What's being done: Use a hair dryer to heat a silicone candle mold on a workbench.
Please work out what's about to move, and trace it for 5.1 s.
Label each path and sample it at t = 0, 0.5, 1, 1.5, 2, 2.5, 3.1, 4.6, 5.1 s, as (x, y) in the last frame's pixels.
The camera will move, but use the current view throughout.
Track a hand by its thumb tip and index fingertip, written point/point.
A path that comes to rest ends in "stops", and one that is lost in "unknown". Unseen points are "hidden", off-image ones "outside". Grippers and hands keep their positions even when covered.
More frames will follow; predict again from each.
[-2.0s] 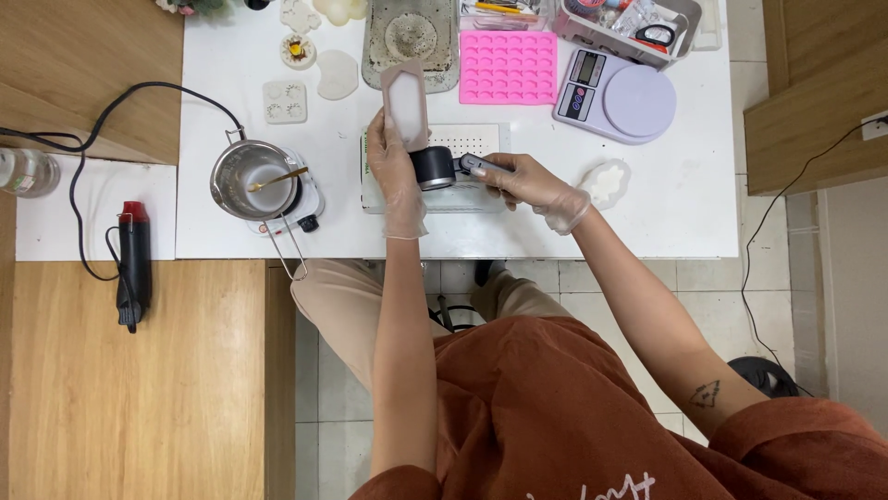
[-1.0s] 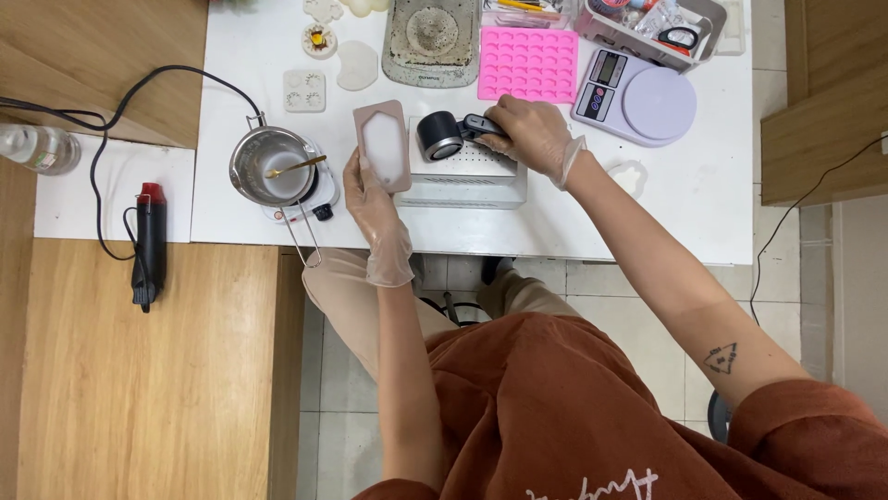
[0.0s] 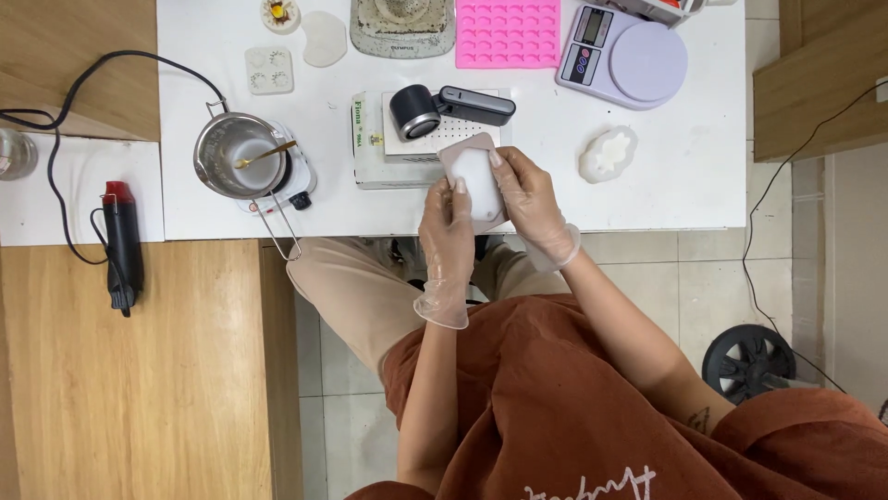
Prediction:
pinkish silicone mold with white wax: (475, 182) (479, 185) (483, 196) (484, 205) (484, 207) (483, 207) (478, 163) (485, 202) (482, 208)
left hand: (459, 186)/(458, 180) (453, 185)/(461, 181) (462, 186)/(466, 185) (463, 166)/(477, 181) (461, 166)/(473, 188) (459, 163)/(468, 187) (432, 174)/(451, 176) (450, 174)/(457, 186) (448, 174)/(444, 174)
right hand: (496, 158)/(483, 163) (501, 159)/(486, 167) (501, 154)/(491, 164) (493, 164)/(488, 179) (495, 160)/(483, 172) (493, 160)/(486, 177) (526, 152)/(508, 163) (517, 157)/(509, 188) (508, 165)/(489, 182)

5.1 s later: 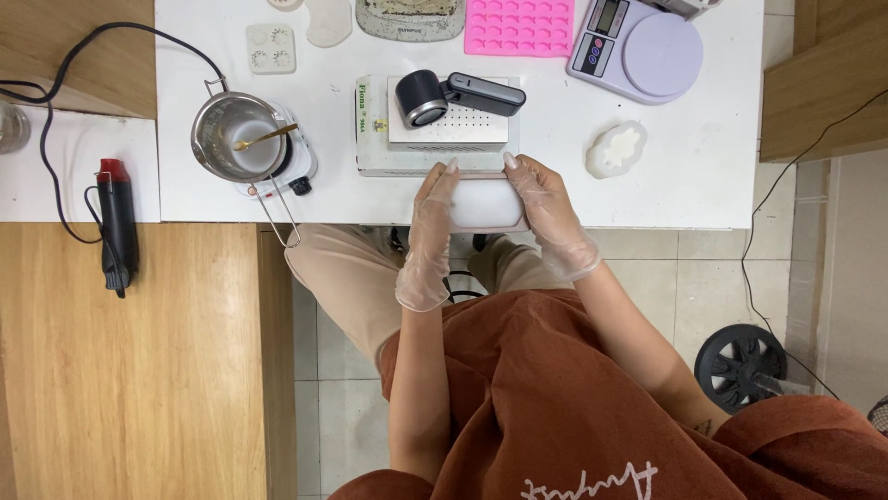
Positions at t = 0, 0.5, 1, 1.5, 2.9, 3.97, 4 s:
pinkish silicone mold with white wax: (484, 201) (485, 202) (489, 201) (497, 185) (498, 185) (488, 173) (488, 173)
left hand: (451, 165)/(446, 165) (450, 165)/(462, 160) (444, 164)/(467, 163) (444, 166)/(470, 181) (442, 168)/(475, 173) stops
right hand: (512, 159)/(492, 174) (514, 158)/(492, 172) (520, 154)/(504, 175) (544, 144)/(523, 173) (551, 148)/(526, 171) (513, 165)/(503, 167) (513, 165)/(503, 167)

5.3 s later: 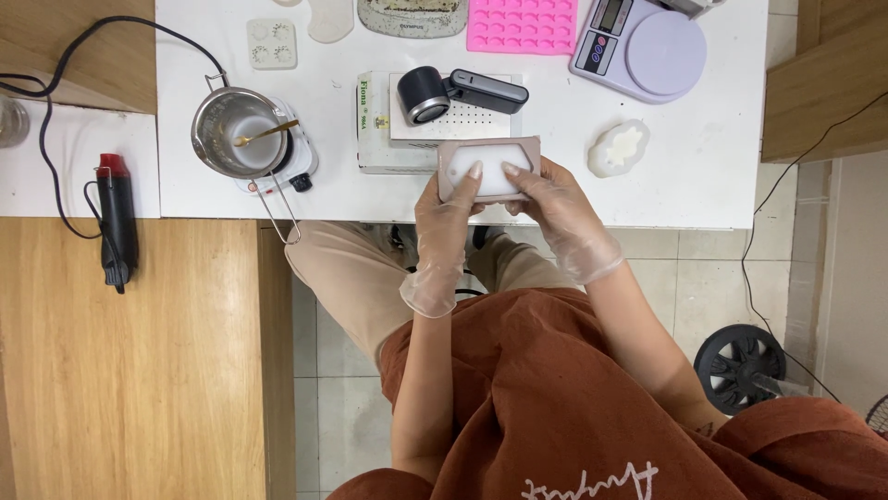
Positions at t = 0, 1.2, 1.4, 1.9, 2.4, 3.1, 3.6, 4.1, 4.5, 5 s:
pinkish silicone mold with white wax: (488, 169) (410, 173) (419, 140) (415, 109) (422, 109) (430, 113) stops
black handheld dryer: (457, 92) (450, 77) (463, 71) (460, 80) (461, 100) (459, 103) (469, 93) (462, 96) (471, 85) (475, 84)
left hand: (476, 170)/(473, 162) (403, 180)/(387, 159) (409, 143)/(391, 116) (395, 95)/(388, 74) (400, 101)/(396, 76) (405, 111)/(399, 83) stops
right hand: (509, 164)/(502, 168) (469, 97)/(478, 67) (478, 99)/(493, 59) (453, 106)/(463, 84) (444, 97)/(453, 93) (444, 99)/(446, 103) (451, 88)/(456, 88) (448, 78)/(455, 93) (462, 53)/(469, 91) (467, 50)/(471, 91)

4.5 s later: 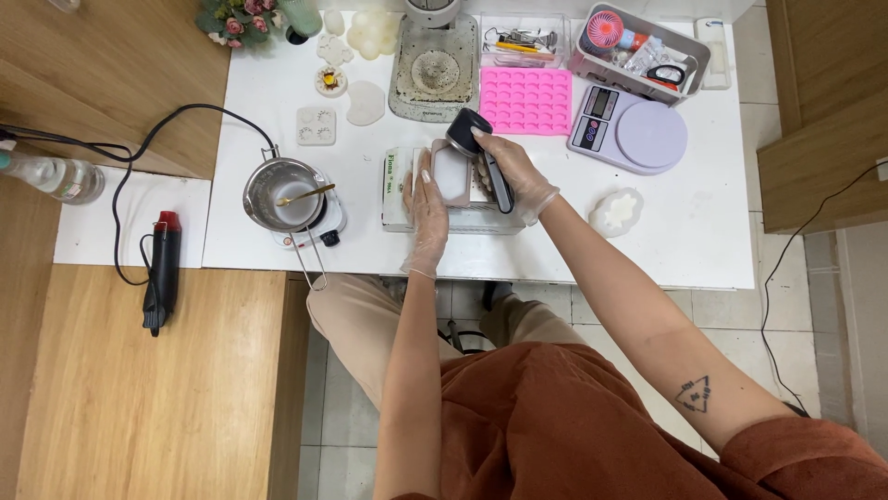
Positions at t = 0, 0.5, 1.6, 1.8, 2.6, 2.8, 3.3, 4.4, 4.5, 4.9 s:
right hand: (475, 130)/(481, 160) (480, 128)/(483, 159) (481, 131)/(474, 153) (475, 136)/(472, 155) (485, 126)/(478, 151) (488, 123)/(474, 143) (489, 115)/(473, 149) (505, 119)/(488, 154) (497, 111)/(481, 144) (503, 113)/(485, 151)

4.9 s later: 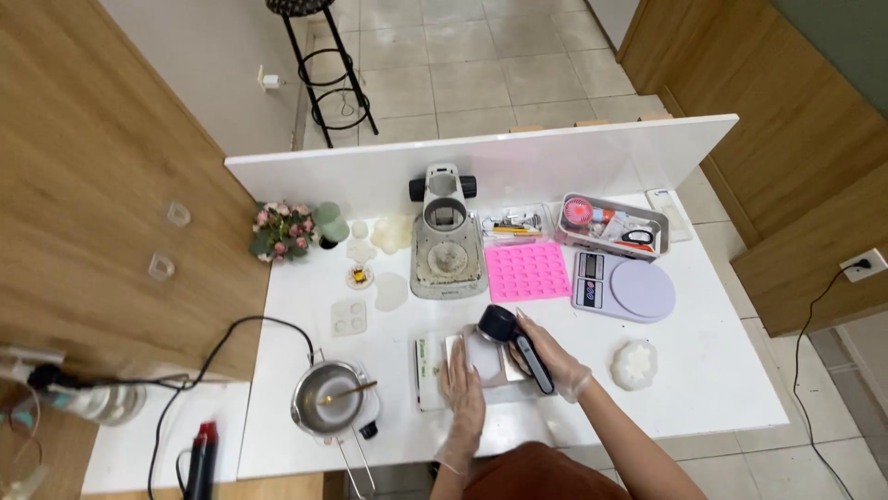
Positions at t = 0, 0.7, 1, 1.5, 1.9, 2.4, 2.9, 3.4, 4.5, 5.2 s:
left hand: (472, 364)/(461, 339) (523, 382)/(460, 341) (516, 374)/(458, 341) (513, 368)/(460, 338) (514, 366)/(461, 335) (514, 365)/(461, 338) (504, 369)/(453, 337) (501, 357)/(457, 322) (502, 357)/(459, 321) (497, 363)/(460, 327)
right hand: (524, 310)/(513, 341) (504, 324)/(500, 345) (505, 323)/(499, 342) (507, 320)/(501, 344) (511, 317)/(511, 343) (515, 334)/(517, 346) (500, 340)/(497, 342) (501, 331)/(504, 345) stops

